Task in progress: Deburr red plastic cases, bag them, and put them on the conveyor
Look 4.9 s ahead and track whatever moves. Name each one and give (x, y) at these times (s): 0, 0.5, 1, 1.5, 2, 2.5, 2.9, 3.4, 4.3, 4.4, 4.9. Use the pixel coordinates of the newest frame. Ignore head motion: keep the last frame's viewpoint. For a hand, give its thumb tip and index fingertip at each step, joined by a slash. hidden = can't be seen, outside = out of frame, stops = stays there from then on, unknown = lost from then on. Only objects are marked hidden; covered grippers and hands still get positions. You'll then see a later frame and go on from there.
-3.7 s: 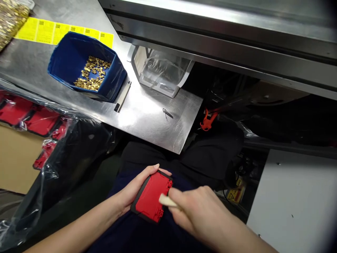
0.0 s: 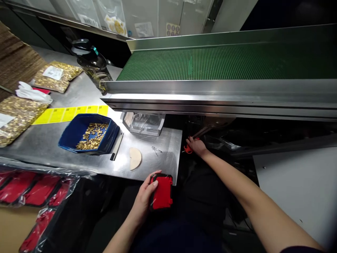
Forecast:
red and black plastic case: (162, 191) (164, 176) (160, 171) stops
clear plastic bag: hidden hidden hidden hidden hidden (146, 124) (146, 127) (142, 132) (154, 154) (155, 156) (149, 175)
left hand: (158, 179)/(160, 172) (161, 167)/(161, 164) (155, 163)/(154, 157) (149, 116)/(147, 114) (149, 120)/(146, 119) (145, 120)/(143, 120) (145, 119)/(143, 119) (141, 122)/(142, 127) (153, 159)/(152, 154) (147, 157)/(144, 155) (145, 174)/(141, 172)
right hand: (189, 147)/(188, 142) (194, 146)/(190, 139) (216, 158)/(215, 155) (215, 156)/(212, 154) (214, 155)/(211, 153) (214, 155)/(211, 154) (213, 155)/(210, 153) (159, 149)/(157, 147) (161, 155)/(166, 163) (166, 159)/(168, 165) (155, 162)/(157, 162)

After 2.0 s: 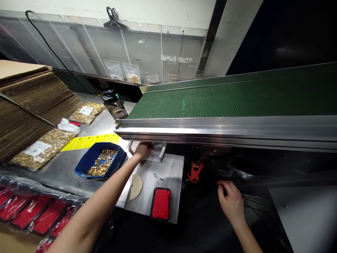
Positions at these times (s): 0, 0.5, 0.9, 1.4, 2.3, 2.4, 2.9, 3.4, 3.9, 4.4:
red and black plastic case: (161, 204) (161, 204) (161, 204) (161, 204) (161, 204) (161, 204) (161, 204) (161, 204) (186, 201) (170, 216)
clear plastic bag: hidden (152, 151) (151, 154) (147, 159) (156, 184) (156, 185) (149, 207) (139, 218) (153, 209) (167, 199)
left hand: (155, 147)/(153, 146) (151, 147)/(150, 147) (150, 147)/(149, 146) (147, 151)/(147, 154) (154, 189)/(154, 184) (148, 186)/(146, 184) (145, 206)/(142, 203) (136, 200)/(132, 207) (146, 197)/(140, 202) (162, 199)/(162, 202)
right hand: (221, 187)/(218, 185) (221, 187)/(218, 185) (219, 187)/(217, 185) (160, 178)/(159, 175) (162, 185)/(166, 194) (167, 189)/(168, 197) (156, 193)/(158, 193) (161, 220)/(158, 226) (185, 218)/(186, 210) (176, 232)/(174, 233)

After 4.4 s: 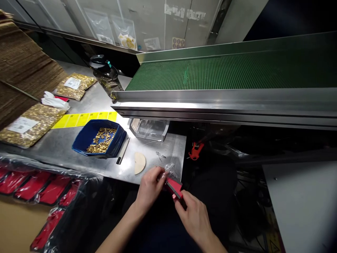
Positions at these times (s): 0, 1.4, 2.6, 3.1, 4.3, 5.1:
red and black plastic case: (173, 187) (183, 181) (175, 183) (177, 173) (178, 172) (155, 181)
clear plastic bag: (170, 174) (176, 180) (175, 185) (178, 176) (177, 174) (159, 184)
left hand: (165, 173)/(165, 176) (181, 208)/(182, 214) (169, 175)/(168, 181) (167, 178)/(170, 178) (169, 172)/(173, 175) (155, 175)/(155, 167)
right hand: (178, 199)/(177, 200) (186, 188)/(180, 188) (184, 182)/(182, 181) (191, 177)/(189, 178) (180, 173)/(175, 175) (172, 204)/(175, 182)

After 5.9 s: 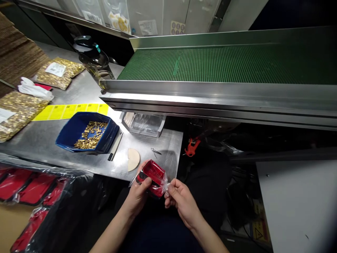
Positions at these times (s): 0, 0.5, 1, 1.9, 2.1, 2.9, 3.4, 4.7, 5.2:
red and black plastic case: (152, 178) (173, 197) (165, 202) (152, 202) (149, 198) (158, 202) (157, 190) (152, 228) (144, 237)
clear plastic bag: (154, 179) (172, 207) (161, 208) (151, 200) (148, 198) (159, 197) (156, 189) (152, 228) (144, 237)
left hand: (152, 178)/(152, 168) (146, 217)/(158, 188) (162, 188)/(171, 191) (150, 175)/(166, 186) (141, 175)/(156, 169) (156, 174)/(172, 188) (156, 193)/(157, 174) (157, 243)/(157, 226) (145, 245)/(145, 239)
right hand: (168, 184)/(169, 191) (174, 176)/(178, 184) (170, 202)/(174, 209) (167, 212)/(161, 222) (168, 203)/(164, 207) (162, 209)/(160, 219) (163, 197)/(164, 205) (158, 228)/(161, 229) (146, 231)/(150, 238)

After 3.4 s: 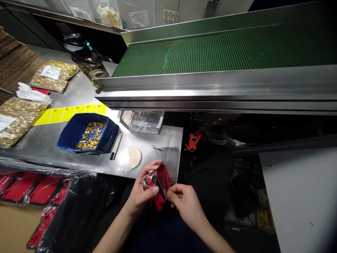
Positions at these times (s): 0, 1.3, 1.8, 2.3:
red and black plastic case: (158, 186) (156, 221) (149, 230) (122, 236)
clear plastic bag: (157, 185) (156, 221) (149, 230) (122, 236)
left hand: (157, 189)/(157, 170) (161, 236)/(160, 220) (150, 237)/(149, 232) (122, 246)/(120, 237)
right hand: (165, 192)/(167, 200) (161, 222)/(165, 222) (150, 225)/(155, 231) (131, 224)/(138, 227)

